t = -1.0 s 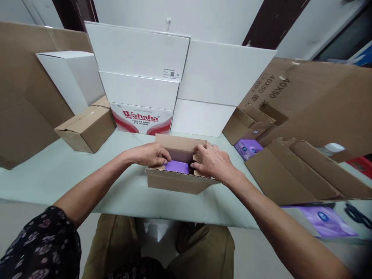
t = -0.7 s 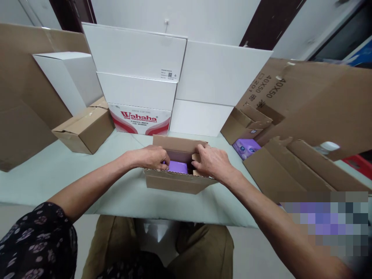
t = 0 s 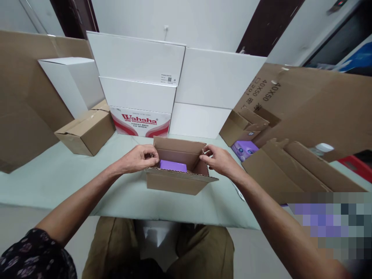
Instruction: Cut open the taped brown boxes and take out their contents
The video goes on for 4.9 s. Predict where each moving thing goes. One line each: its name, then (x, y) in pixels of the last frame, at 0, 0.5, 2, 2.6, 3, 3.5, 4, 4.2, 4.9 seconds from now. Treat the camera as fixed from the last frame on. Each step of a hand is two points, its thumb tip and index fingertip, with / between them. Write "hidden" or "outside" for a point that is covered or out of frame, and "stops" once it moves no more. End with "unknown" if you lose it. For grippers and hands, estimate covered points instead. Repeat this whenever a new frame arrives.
left hand: (157, 161)/(156, 163) (154, 154)/(155, 159) (143, 177)/(153, 172) (153, 186)/(154, 177) (154, 185)/(153, 175) (154, 186)/(154, 175) stops
right hand: (202, 156)/(201, 154) (205, 155)/(204, 154) (210, 173)/(207, 167) (204, 192)/(205, 163) (203, 190)/(208, 167) (200, 184)/(205, 170) (188, 165)/(187, 148) (193, 160)/(188, 151) (192, 157)/(192, 156)

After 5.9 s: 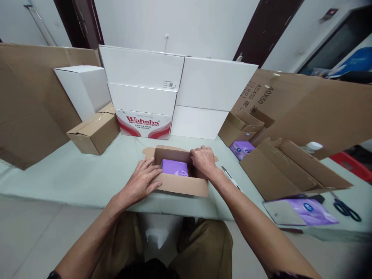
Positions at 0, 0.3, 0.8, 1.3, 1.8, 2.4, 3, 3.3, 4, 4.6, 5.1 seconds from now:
left hand: (159, 181)/(163, 172) (159, 181)/(163, 172) (159, 181)/(162, 172) (161, 181)/(165, 173) (162, 185)/(164, 172) (161, 184)/(165, 172) (175, 159)/(171, 158) (176, 159)/(171, 160) (176, 162)/(171, 162) (176, 166)/(172, 164) (174, 166)/(171, 163)
right hand: (193, 156)/(193, 156) (193, 156)/(193, 156) (194, 156)/(194, 154) (191, 160)/(193, 155) (185, 168)/(187, 160) (190, 166)/(191, 160) (185, 169)/(187, 168) (181, 170)/(185, 166) (181, 168)/(183, 166) (180, 171)/(182, 171) (180, 168)/(184, 169)

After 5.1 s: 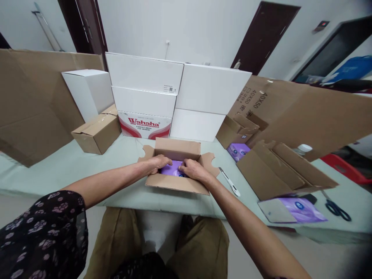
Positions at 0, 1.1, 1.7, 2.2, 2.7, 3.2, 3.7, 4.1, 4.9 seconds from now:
purple tissue pack: (173, 168) (175, 168) (176, 167) (176, 166) (176, 166) (175, 169) (176, 166) (177, 161) (184, 151)
left hand: (173, 165)/(171, 163) (176, 165)/(171, 163) (175, 167)/(170, 164) (174, 164)/(169, 162) (172, 157)/(168, 157) (173, 164)/(170, 165) (175, 160)/(172, 162) (176, 155)/(175, 156) (173, 139)/(176, 144)
right hand: (179, 167)/(182, 169) (181, 165)/(185, 164) (183, 166)/(185, 167) (182, 168)/(184, 164) (184, 163)/(186, 164) (181, 169)/(184, 168) (183, 163)/(186, 163) (188, 152)/(187, 156) (194, 142)/(192, 143)

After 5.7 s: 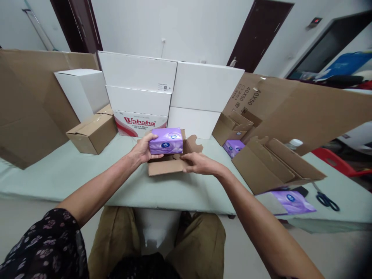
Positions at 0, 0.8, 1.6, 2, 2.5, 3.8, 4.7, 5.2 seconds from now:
small brown cardboard box with notched flaps: (167, 157) (171, 157) (174, 167) stops
purple tissue pack: (166, 142) (164, 139) (168, 138) (172, 143) (172, 145) (180, 148) stops
left hand: (159, 137)/(158, 136) (155, 136)/(156, 134) (158, 136)/(160, 134) (163, 142)/(162, 140) (163, 144)/(162, 142) (169, 150)/(164, 145) (170, 148)/(165, 146) (168, 146)/(165, 146)
right hand: (183, 171)/(178, 161) (180, 179)/(175, 164) (184, 193)/(176, 170) (183, 196)/(176, 169) (182, 194)/(178, 172) (193, 151)/(191, 149) (190, 158)/(190, 150) (189, 158)/(190, 149)

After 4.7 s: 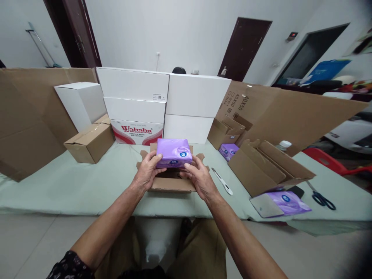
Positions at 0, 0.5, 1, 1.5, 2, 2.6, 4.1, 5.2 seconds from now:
purple tissue pack: (174, 153) (173, 152) (173, 151) (175, 150) (174, 149) (174, 149) (175, 133) (177, 137)
left hand: (165, 154)/(161, 152) (163, 152)/(160, 152) (161, 150)/(160, 150) (163, 149)/(162, 147) (163, 148)/(161, 147) (162, 148)/(160, 147) (167, 128)/(165, 131) (166, 134)/(165, 136)
right hand: (184, 163)/(185, 155) (183, 163)/(184, 154) (183, 162)/(184, 152) (184, 161)/(185, 152) (183, 161)/(185, 152) (182, 163)/(185, 152) (182, 143)/(185, 134) (186, 149)/(187, 138)

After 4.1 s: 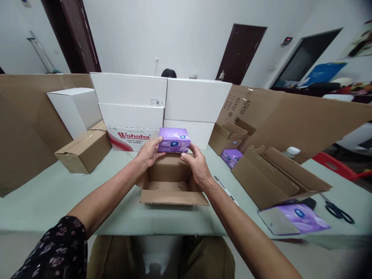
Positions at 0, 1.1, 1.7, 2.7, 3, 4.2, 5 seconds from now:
purple tissue pack: (174, 141) (176, 146) (173, 158) (169, 162) (168, 162) (173, 164) (175, 166)
purple tissue pack: (294, 219) (294, 219) (294, 219) (294, 219) (294, 219) (283, 213) (248, 174)
larger open brown cardboard box: (274, 177) (274, 177) (274, 177) (274, 177) (274, 177) (274, 177) (246, 152)
purple tissue pack: (231, 157) (231, 157) (231, 157) (231, 157) (231, 157) (231, 157) (219, 142)
left hand: (165, 136)/(163, 139) (163, 143)/(162, 145) (157, 158)/(159, 156) (155, 165)/(155, 161) (153, 165)/(154, 162) (160, 169)/(159, 166) (161, 170)/(161, 167)
right hand: (182, 153)/(184, 141) (186, 161)/(187, 147) (185, 181)/(188, 161) (202, 197)/(200, 182) (289, 241)/(288, 230) (271, 219)/(291, 216) (240, 179)/(252, 176)

